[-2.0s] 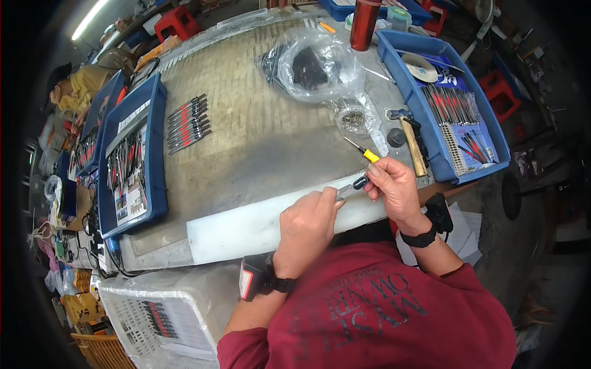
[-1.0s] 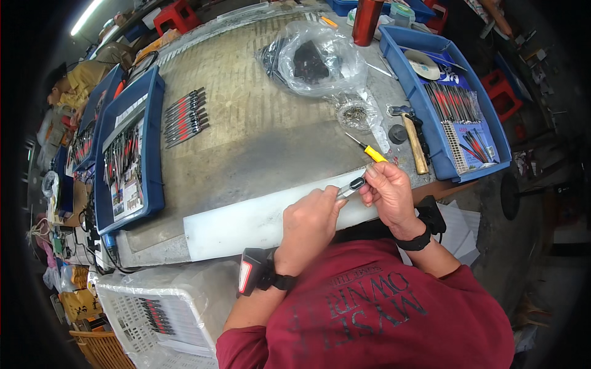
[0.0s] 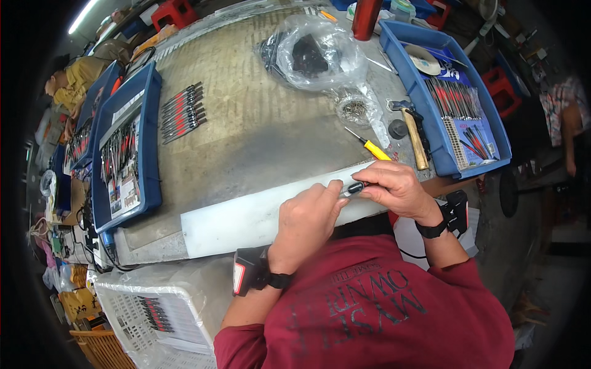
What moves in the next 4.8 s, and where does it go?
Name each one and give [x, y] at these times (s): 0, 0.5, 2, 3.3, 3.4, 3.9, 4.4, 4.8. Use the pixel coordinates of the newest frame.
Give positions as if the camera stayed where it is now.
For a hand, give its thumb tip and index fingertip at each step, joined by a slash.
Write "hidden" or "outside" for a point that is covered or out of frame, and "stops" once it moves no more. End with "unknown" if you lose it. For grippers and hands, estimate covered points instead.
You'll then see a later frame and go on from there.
metal drafting compass with red grips: [343, 194] [345, 202] [343, 202] [346, 203] [346, 202] [343, 196] [332, 186] [332, 187]
black plastic compass cap: [356, 187] [355, 198] [354, 199] [356, 201] [356, 200] [353, 193] [343, 182] [343, 183]
left hand: [339, 203]/[337, 187] [342, 209]/[341, 196] [340, 209]/[340, 196] [344, 210]/[343, 200] [343, 210]/[344, 198] [343, 202]/[335, 201] [332, 194]/[325, 192] [332, 194]/[325, 191]
right hand: [362, 195]/[358, 178] [358, 206]/[356, 190] [360, 205]/[358, 190] [362, 203]/[360, 191] [362, 203]/[360, 192] [360, 195]/[356, 179] [386, 134]/[384, 127] [364, 116]/[363, 113]

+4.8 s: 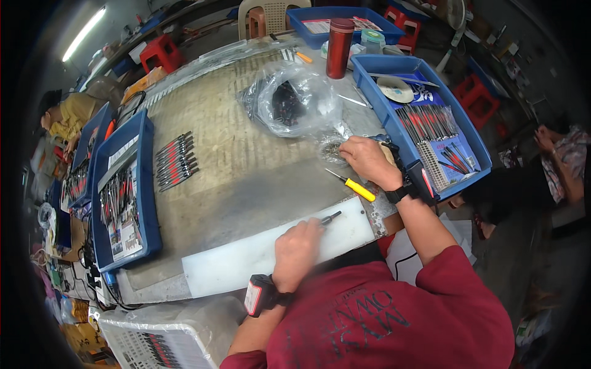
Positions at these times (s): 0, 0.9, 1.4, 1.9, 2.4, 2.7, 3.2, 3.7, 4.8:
right hand: [343, 154]/[342, 151] [344, 158]/[346, 157] [338, 215]/[341, 211] [336, 215]/[340, 212] [344, 185]/[345, 181] [346, 150]/[348, 147] [345, 148]/[346, 150] [342, 150]/[345, 148] [342, 210]/[344, 209]

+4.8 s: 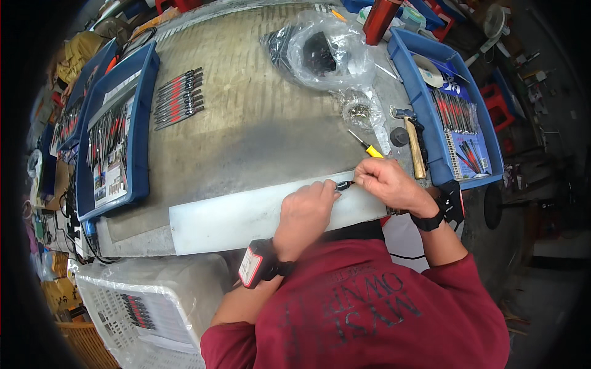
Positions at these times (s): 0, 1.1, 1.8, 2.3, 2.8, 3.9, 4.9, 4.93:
black plastic compass cap: [343, 185] [340, 185] [345, 191] [346, 192] [342, 181] [339, 176] [195, 118] [194, 119]
left hand: [334, 197]/[328, 192] [335, 196]/[328, 191] [340, 200]/[330, 195] [341, 200]/[331, 195] [334, 193]/[327, 188] [332, 187]/[325, 181] [187, 128]/[185, 124] [187, 128]/[185, 123]
right hand: [359, 178]/[360, 178] [351, 184]/[358, 180] [351, 188]/[350, 189] [349, 185]/[351, 189] [350, 167]/[345, 180] [340, 169]/[344, 175] [336, 174]/[336, 156] [336, 174]/[336, 156]

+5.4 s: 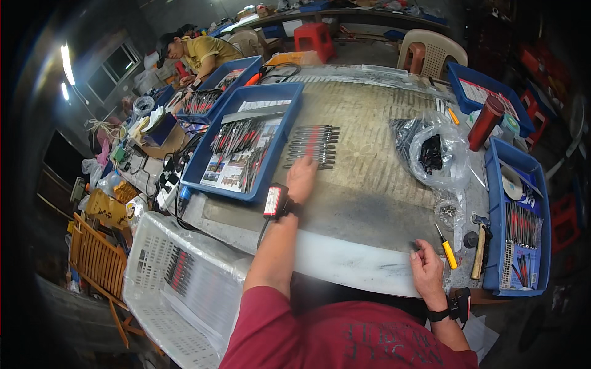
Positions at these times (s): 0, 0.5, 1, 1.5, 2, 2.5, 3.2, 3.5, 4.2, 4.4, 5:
metal compass leg with red grip: hidden hidden hidden hidden hidden hidden [416, 229] [410, 230] [402, 237] [400, 240] [420, 268]
metal compass leg with red grip: hidden hidden hidden hidden hidden hidden hidden hidden [508, 266] [517, 252] [434, 260]
left hand: [311, 169]/[315, 164] [310, 160]/[312, 156] [246, 162]/[244, 162] [248, 176]/[246, 172] [269, 135]/[266, 134] [416, 244]/[417, 236] [412, 224]/[411, 217] [409, 223]/[408, 218] [402, 229]/[400, 226] [402, 230]/[400, 227] [425, 254]/[426, 252]
right hand: [412, 254]/[418, 242] [415, 253]/[419, 241] [416, 253]/[420, 242] [418, 252]/[421, 241] [417, 254]/[418, 246] [435, 244]/[439, 235] [503, 246]/[506, 238] [521, 267]/[521, 264] [510, 272]/[512, 269] [517, 256]/[518, 255] [432, 265]/[433, 260]

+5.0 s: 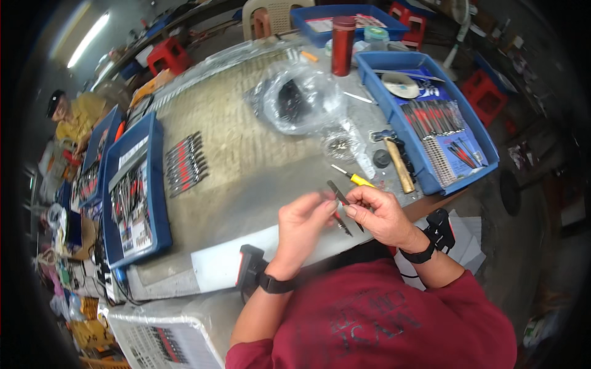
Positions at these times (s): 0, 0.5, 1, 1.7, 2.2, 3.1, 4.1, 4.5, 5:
metal compass leg with red grip: [336, 219] [327, 216] [326, 217] [325, 217] [323, 217] [322, 214] stops
metal compass leg with red grip: [345, 204] [333, 214] [332, 216] [330, 215] [328, 216] [326, 213] stops
left hand: [332, 203]/[333, 200] [326, 206]/[329, 208] [328, 206]/[329, 208] [325, 205]/[326, 209] [318, 194]/[321, 203] [318, 191]/[320, 196] stops
right hand: [345, 210]/[345, 204] [332, 218]/[329, 215] [334, 217]/[328, 214] [332, 215]/[326, 214] [324, 207]/[325, 211] stops

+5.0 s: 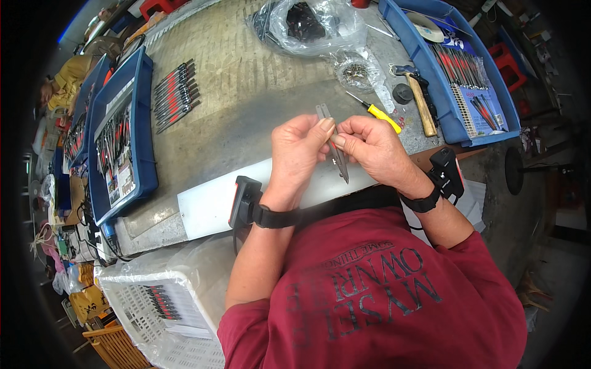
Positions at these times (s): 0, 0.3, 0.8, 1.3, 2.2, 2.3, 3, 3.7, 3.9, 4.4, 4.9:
metal compass leg with red grip: [331, 145] [330, 145] [328, 146] [338, 177] [329, 126] [324, 121] [320, 131] [324, 129] [331, 134] [337, 142] [337, 142]
metal compass leg with red grip: [336, 144] [336, 144] [335, 146] [341, 179] [332, 129] [328, 124] [324, 134] [327, 134] [335, 137] [340, 146] [339, 146]
black plastic compass cap: hidden hidden hidden hidden hidden hidden hidden [357, 67] [368, 94] [363, 122] [355, 137]
left hand: [330, 118]/[331, 126] [328, 118]/[331, 126] [330, 123]/[329, 136] [346, 166]/[336, 166] [326, 134]/[322, 126] [322, 133]/[317, 127] [316, 144]/[312, 135] [322, 144]/[315, 132] [328, 147]/[321, 136] [333, 154]/[327, 143] [334, 156]/[326, 146]
right hand: [332, 136]/[333, 142] [332, 135]/[333, 140] [338, 135]/[339, 139] [348, 151]/[352, 148] [334, 109]/[340, 121] [336, 87]/[342, 95] [302, 45]/[302, 43] [347, 67]/[347, 66] [363, 81]/[361, 81] [369, 102]/[368, 111] [363, 118]/[363, 128]

